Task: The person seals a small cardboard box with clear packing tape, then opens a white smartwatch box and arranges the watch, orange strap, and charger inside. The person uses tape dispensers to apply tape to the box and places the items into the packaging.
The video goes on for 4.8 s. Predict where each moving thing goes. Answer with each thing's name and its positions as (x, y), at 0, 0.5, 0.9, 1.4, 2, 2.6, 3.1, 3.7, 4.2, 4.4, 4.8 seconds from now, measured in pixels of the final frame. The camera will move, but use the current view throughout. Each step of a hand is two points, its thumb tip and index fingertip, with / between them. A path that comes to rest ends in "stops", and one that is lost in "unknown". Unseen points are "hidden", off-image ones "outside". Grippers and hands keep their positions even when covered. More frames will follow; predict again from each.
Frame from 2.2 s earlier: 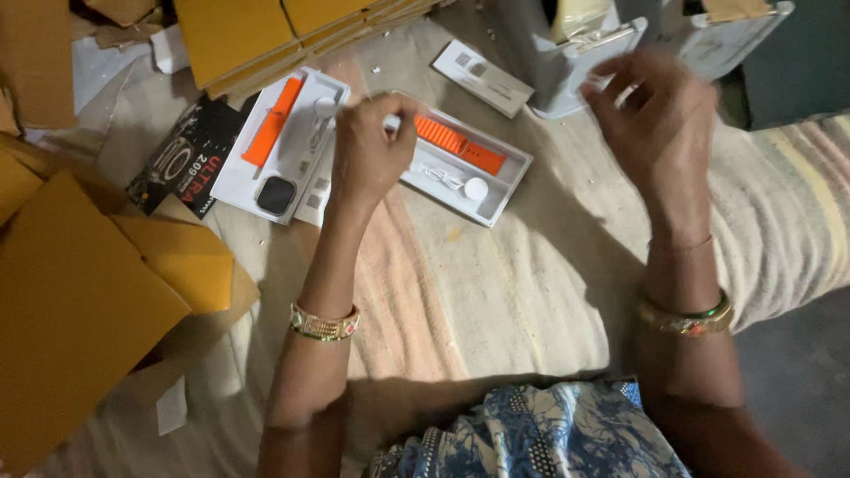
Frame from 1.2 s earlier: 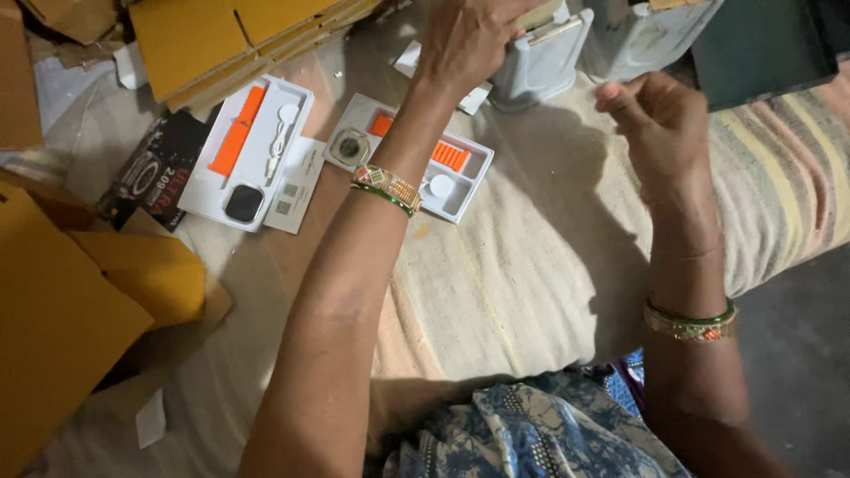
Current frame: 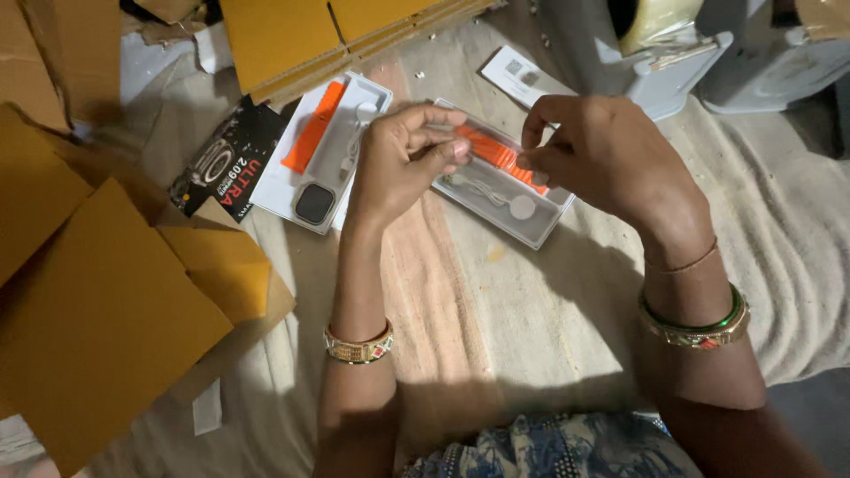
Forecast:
left hand: (461, 144)/(462, 121) (462, 125)/(459, 114) (462, 121)/(461, 117) (463, 127)/(462, 124) (456, 137)/(454, 133) (471, 137)/(483, 139) (478, 140)/(482, 143) (449, 154)/(473, 141) (451, 164)/(471, 138) (451, 152)/(473, 119) (487, 70)/(499, 32)
right hand: (533, 157)/(538, 140) (533, 147)/(549, 132) (533, 149)/(553, 94) (524, 153)/(556, 109) (517, 163)/(543, 115) (509, 168)/(548, 103) (527, 156)/(554, 141) (513, 175)/(525, 178) (520, 181)/(543, 175) (523, 184)/(531, 171) (723, 50)/(729, 41)

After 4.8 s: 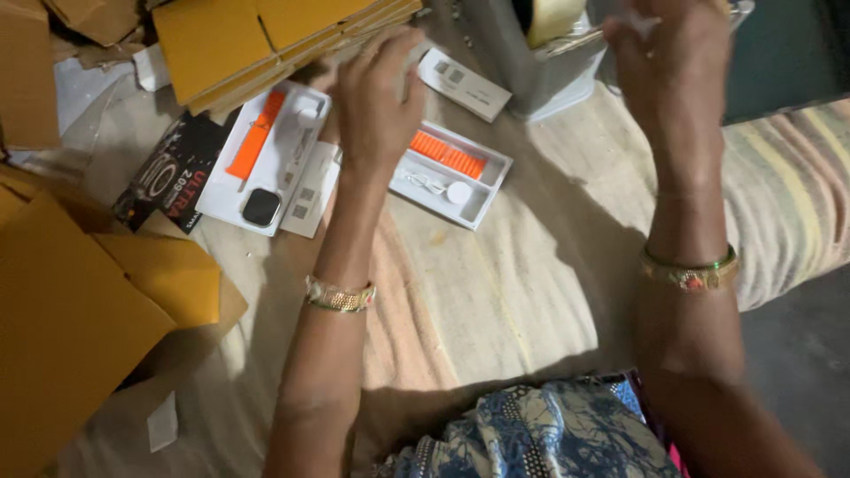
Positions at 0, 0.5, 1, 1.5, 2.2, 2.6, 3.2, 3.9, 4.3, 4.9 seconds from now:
strip of clear tape: hidden hidden (575, 88) (552, 95) (433, 142) (434, 132) (479, 127) (478, 147) (457, 135) (466, 146)
left hand: (414, 68)/(419, 32) (516, 19)/outside (533, 31)/(561, 21) (519, 73)/(507, 3) (393, 130)/(396, 120) (393, 124)/(389, 115) (447, 170)/(450, 159) (454, 222)/(458, 187) (417, 210)/(414, 180) (394, 196)/(376, 175)
right hand: (609, 35)/(613, 26) (570, 7)/(589, 19) (605, 122)/(617, 134) (586, 126)/(607, 119) (478, 142)/(477, 126) (486, 137)/(490, 125) (508, 99)/(517, 89) (501, 104)/(498, 98) (493, 96)/(492, 90) (486, 122)/(486, 110)

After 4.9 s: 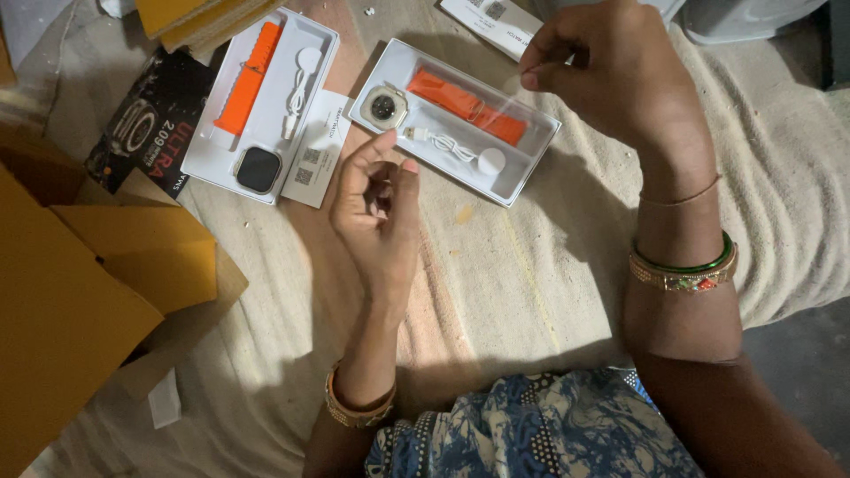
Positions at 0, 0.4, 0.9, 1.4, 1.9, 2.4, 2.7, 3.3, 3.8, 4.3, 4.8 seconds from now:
strip of clear tape: (502, 106) (498, 116) (503, 115) (503, 120) (508, 125) (509, 122) (512, 126) (514, 125) (528, 131) (533, 125) (534, 118)
left hand: (415, 166)/(394, 139) (478, 160)/(477, 146) (493, 167)/(493, 143) (488, 166)/(497, 133) (490, 141)/(492, 135) (487, 150)/(508, 114) (491, 143)/(507, 125) (491, 143)/(499, 121) (509, 139)/(514, 123) (505, 146)/(516, 129) (522, 153)/(521, 121)
right hand: (530, 76)/(531, 62) (520, 83)/(521, 71) (521, 92)/(516, 76) (517, 105)/(512, 60) (513, 108)/(534, 61) (512, 108)/(547, 68) (541, 96)/(571, 81) (532, 140)/(527, 124) (541, 136)/(548, 125) (547, 120)/(552, 105) (548, 118)/(548, 101)

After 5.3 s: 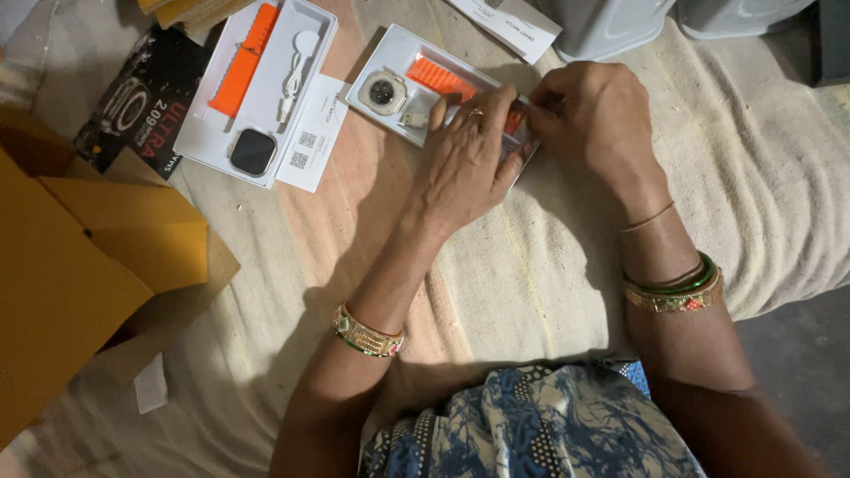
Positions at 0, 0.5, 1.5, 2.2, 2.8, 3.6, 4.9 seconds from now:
white folded instruction leaflet: (507, 21) (507, 21) (507, 21) (507, 21) (507, 21) (507, 21) (490, 7)
strip of clear tape: (522, 109) (519, 105) (521, 110) (531, 116) (500, 119) hidden hidden
left hand: (519, 149)/(506, 87) (516, 149)/(507, 93) (530, 150)/(518, 128) (533, 162)/(521, 130) (482, 144)/(483, 117) (406, 107)/(390, 75) (485, 146)/(399, 77)
right hand: (530, 108)/(540, 97) (529, 109)/(534, 83) (532, 104)/(541, 89) (552, 113)/(548, 100) (524, 141)/(520, 109) (500, 154)/(528, 120) (523, 18)/(515, 15)

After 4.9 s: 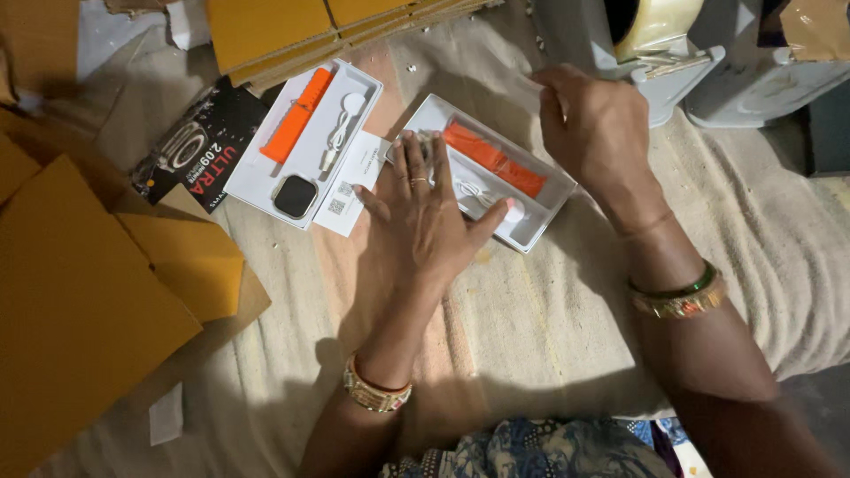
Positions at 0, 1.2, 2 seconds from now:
white folded instruction leaflet: (521, 90) (490, 179) (492, 171)
left hand: (506, 204)/(431, 137) (522, 204)/(485, 140) (334, 150)/(296, 112)
right hand: (547, 98)/(539, 94) (526, 160)/(535, 147) (531, 163)/(536, 151)

